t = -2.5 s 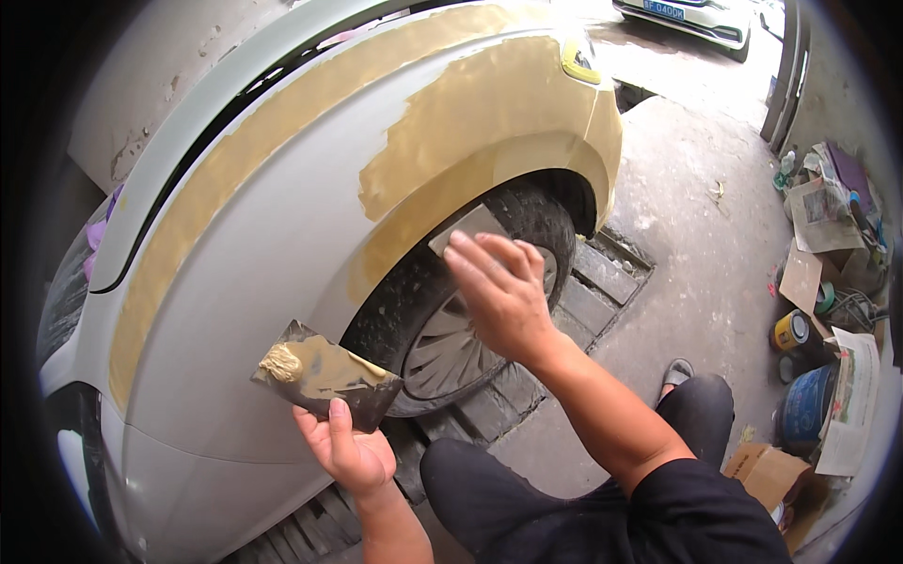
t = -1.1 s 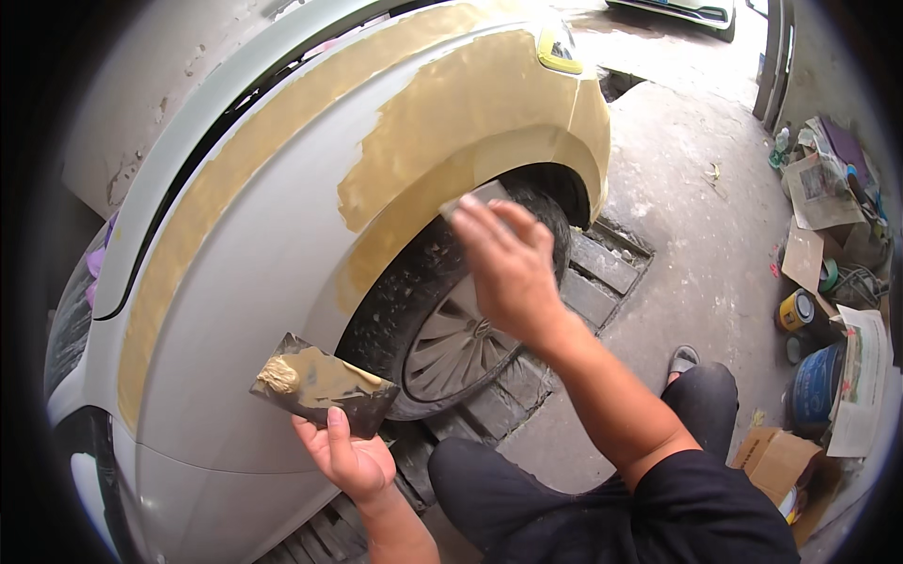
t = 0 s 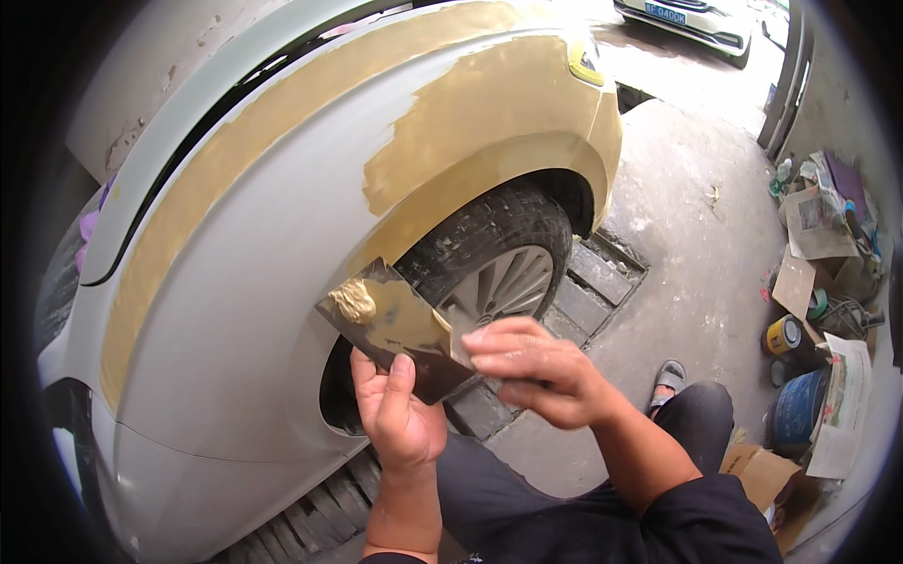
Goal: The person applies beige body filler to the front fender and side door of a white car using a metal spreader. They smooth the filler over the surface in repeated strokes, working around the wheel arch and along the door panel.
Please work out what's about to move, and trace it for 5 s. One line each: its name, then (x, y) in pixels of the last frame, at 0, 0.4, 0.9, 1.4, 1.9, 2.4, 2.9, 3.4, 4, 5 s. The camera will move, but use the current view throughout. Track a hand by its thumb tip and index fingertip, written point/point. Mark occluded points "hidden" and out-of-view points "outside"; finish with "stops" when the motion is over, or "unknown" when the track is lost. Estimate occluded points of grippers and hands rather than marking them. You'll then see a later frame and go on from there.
metal plate with lump of beige filler: (395, 327) (390, 318) (235, 245) (209, 242) (209, 244) (209, 243) (209, 244) (206, 250) (206, 245) (194, 259)
dark metal spreader: (470, 343) (486, 305) (573, 196) (516, 162) (502, 181) (532, 182) (532, 165) (527, 157) (532, 180) (549, 169)
left hand: (402, 363)/(374, 310) (403, 360)/(373, 311) (231, 281)/(216, 240) (202, 270)/(189, 229) (202, 267)/(190, 229) (203, 268)/(191, 230) (202, 268)/(191, 231) (196, 272)/(189, 234) (199, 269)/(188, 232) (186, 279)/(178, 245)
right hand: (505, 396)/(479, 363) (507, 363)/(478, 341) (567, 237)/(565, 197) (510, 207)/(499, 172) (495, 229)/(479, 191) (519, 221)/(505, 185) (523, 212)/(512, 174) (523, 203)/(512, 168) (523, 227)/(512, 189) (539, 201)/(535, 170)

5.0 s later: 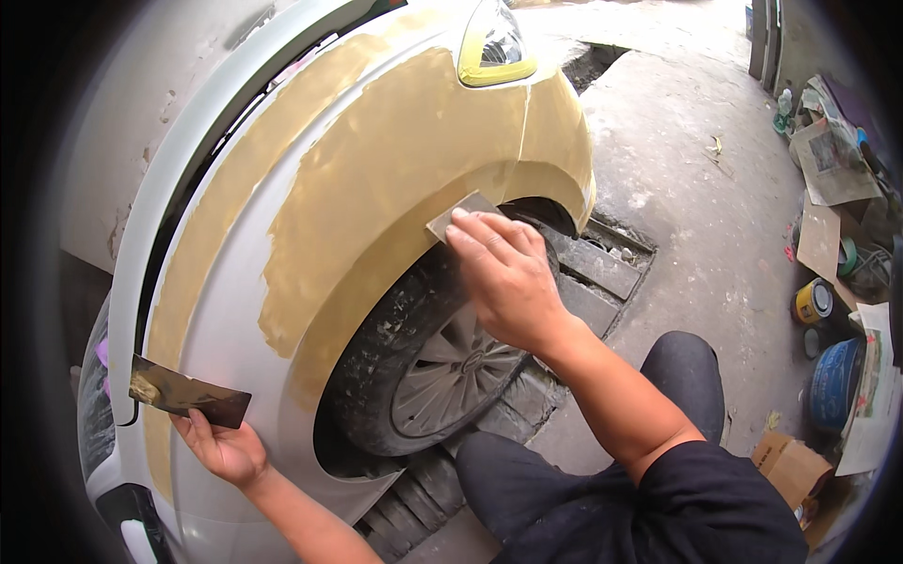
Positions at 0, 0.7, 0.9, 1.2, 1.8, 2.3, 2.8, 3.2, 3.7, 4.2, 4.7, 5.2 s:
metal plate with lump of beige filler: (189, 393) (188, 391) (187, 391) (186, 394) (184, 395) (182, 395) (180, 399) (179, 400) (177, 402) (181, 394) (337, 388) (196, 435)
dark metal spreader: (470, 221) (482, 235) (483, 192) (482, 222) (493, 197) (491, 235) (487, 198) (491, 199) (482, 212) (483, 266) (478, 284) (449, 210)
left hand: (189, 412)/(174, 385) (188, 410)/(173, 381) (187, 410)/(173, 381) (186, 410)/(171, 384) (184, 410)/(170, 384) (183, 411)/(169, 384) (181, 413)/(169, 388) (181, 414)/(168, 389) (178, 416)/(167, 390) (187, 408)/(177, 383) (331, 414)/(307, 371) (198, 449)/(183, 423)
right hand: (467, 263)/(451, 230) (480, 276)/(465, 242) (485, 238)/(475, 202) (478, 258)/(469, 225) (487, 239)/(482, 205) (483, 275)/(479, 237) (479, 234)/(483, 195) (483, 231)/(487, 193) (475, 250)/(481, 213) (486, 313)/(482, 270) (496, 326)/(483, 300) (452, 258)/(437, 217)

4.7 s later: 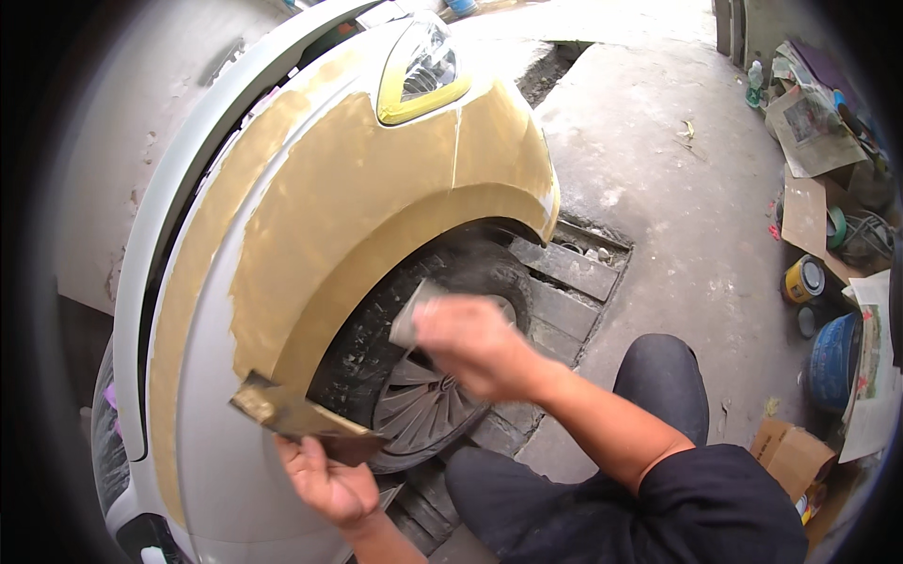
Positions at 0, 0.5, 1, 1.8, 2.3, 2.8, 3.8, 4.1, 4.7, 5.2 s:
metal plate with lump of beige filler: (308, 419) (200, 466) (202, 461) (205, 460) (204, 461) (202, 461) (197, 461) (197, 462) (377, 408) (391, 411)
dark metal spreader: (420, 316) (388, 248) (374, 263) (383, 279) (378, 320) (393, 302) (426, 276) (431, 251) (421, 398) (470, 223)
left hand: (303, 441)/(281, 405) (202, 477)/(188, 455) (203, 474)/(190, 454) (207, 473)/(191, 451) (204, 473)/(190, 452) (204, 472)/(190, 452) (199, 471)/(187, 452) (199, 471)/(186, 453) (378, 435)/(357, 400) (393, 433)/(367, 396)
right hand: (444, 353)/(425, 331) (397, 293)/(377, 256) (385, 311)/(365, 275) (395, 324)/(367, 289) (392, 362)/(362, 331) (403, 344)/(377, 309) (430, 309)/(420, 274) (436, 282)/(433, 249) (467, 434)/(433, 398) (472, 268)/(468, 227)

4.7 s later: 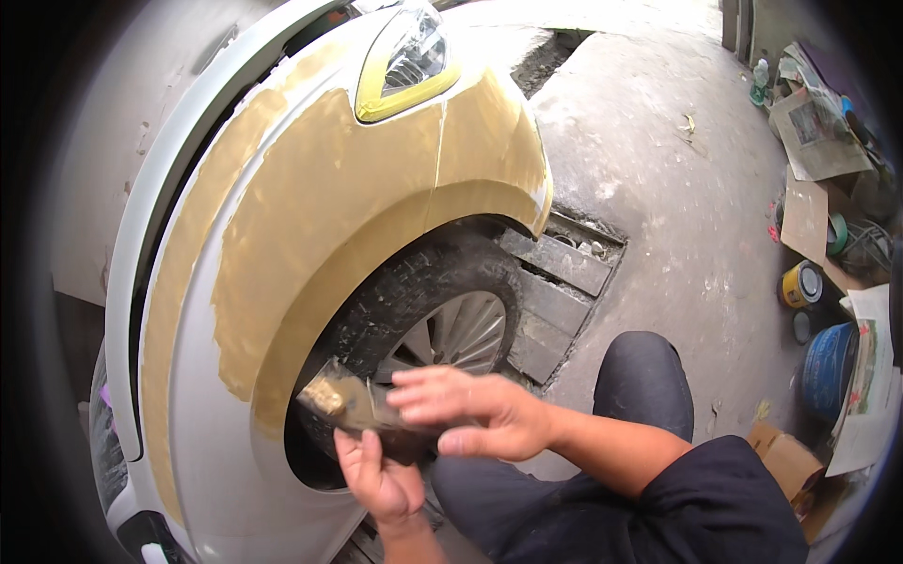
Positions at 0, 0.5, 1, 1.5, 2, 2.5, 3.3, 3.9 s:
metal plate with lump of beige filler: (360, 410) (373, 415) (379, 428) (384, 409) (404, 391) (406, 389) (421, 378) (416, 386)
dark metal spreader: (399, 406) (454, 223) (434, 250) (439, 220) (432, 281) (504, 261) (476, 308) (480, 232)
left hand: (361, 437)/(341, 402) (374, 437)/(349, 399) (383, 447)/(356, 417) (387, 428)/(364, 394) (402, 409)/(383, 375) (401, 408)/(385, 374) (417, 398)/(403, 359) (411, 404)/(396, 369)
right hand: (446, 442)/(411, 407) (456, 269)/(452, 227) (438, 289)/(423, 250) (440, 264)/(426, 229) (459, 329)/(437, 293) (517, 250)/(492, 237) (501, 319)/(466, 291) (503, 218)/(484, 198)

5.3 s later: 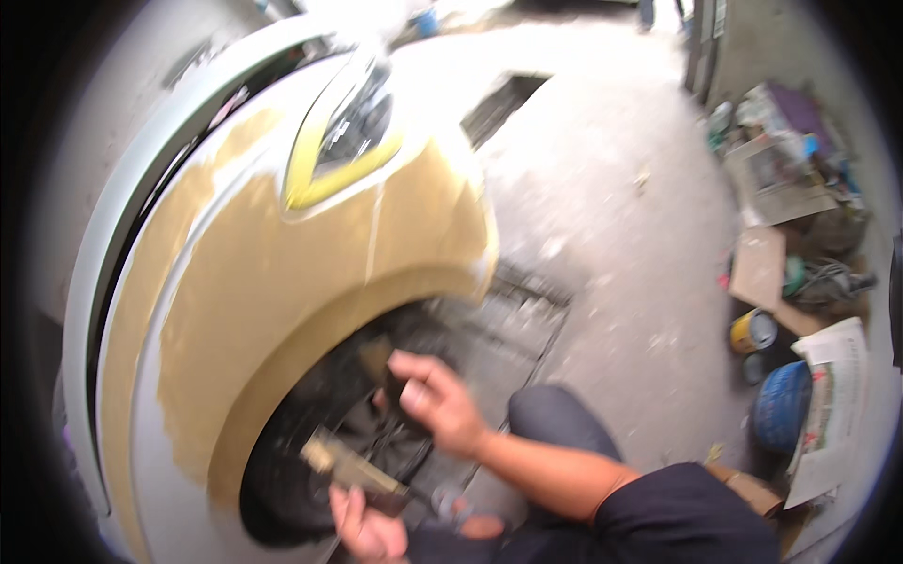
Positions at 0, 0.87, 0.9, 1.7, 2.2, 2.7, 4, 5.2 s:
metal plate with lump of beige filler: (356, 472) (363, 467) (364, 467) (367, 468) (367, 472) (364, 472) (411, 474) (438, 477)
dark metal spreader: (388, 374) (427, 278) (425, 277) (425, 280) (425, 286) (422, 306) (423, 397) (427, 407)
left hand: (353, 492)/(340, 456) (360, 482)/(349, 453) (361, 481)/(349, 453) (364, 482)/(353, 454) (362, 484)/(350, 456) (362, 487)/(350, 458) (394, 487)/(389, 449) (425, 495)/(426, 462)
right hand: (402, 397)/(385, 368) (435, 318)/(408, 304) (433, 318)/(405, 304) (412, 324)/(393, 308) (405, 335)/(387, 312) (391, 356)/(385, 334) (453, 384)/(404, 373) (456, 399)/(411, 390)

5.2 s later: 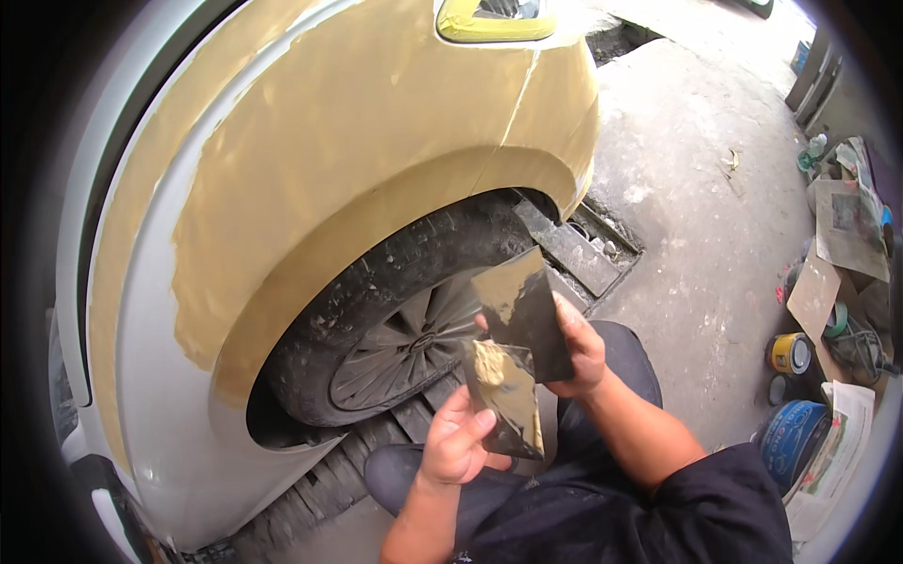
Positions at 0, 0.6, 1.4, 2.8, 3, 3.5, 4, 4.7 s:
metal plate with lump of beige filler: (504, 398) (436, 428) (421, 435) (404, 436) stops
dark metal spreader: (522, 313) (423, 362) (410, 371) (393, 371) stops
left hand: (484, 416)/(494, 377) (430, 447)/(426, 399) (419, 450)/(411, 410) (395, 444)/(387, 406) stops
right hand: (564, 311)/(502, 289) (464, 242)/(480, 168) (495, 152)/(540, 127) (464, 251)/(494, 181) (451, 275)/(471, 205) (463, 274)/(485, 202) (485, 251)/(499, 200) (399, 258)/(411, 175)

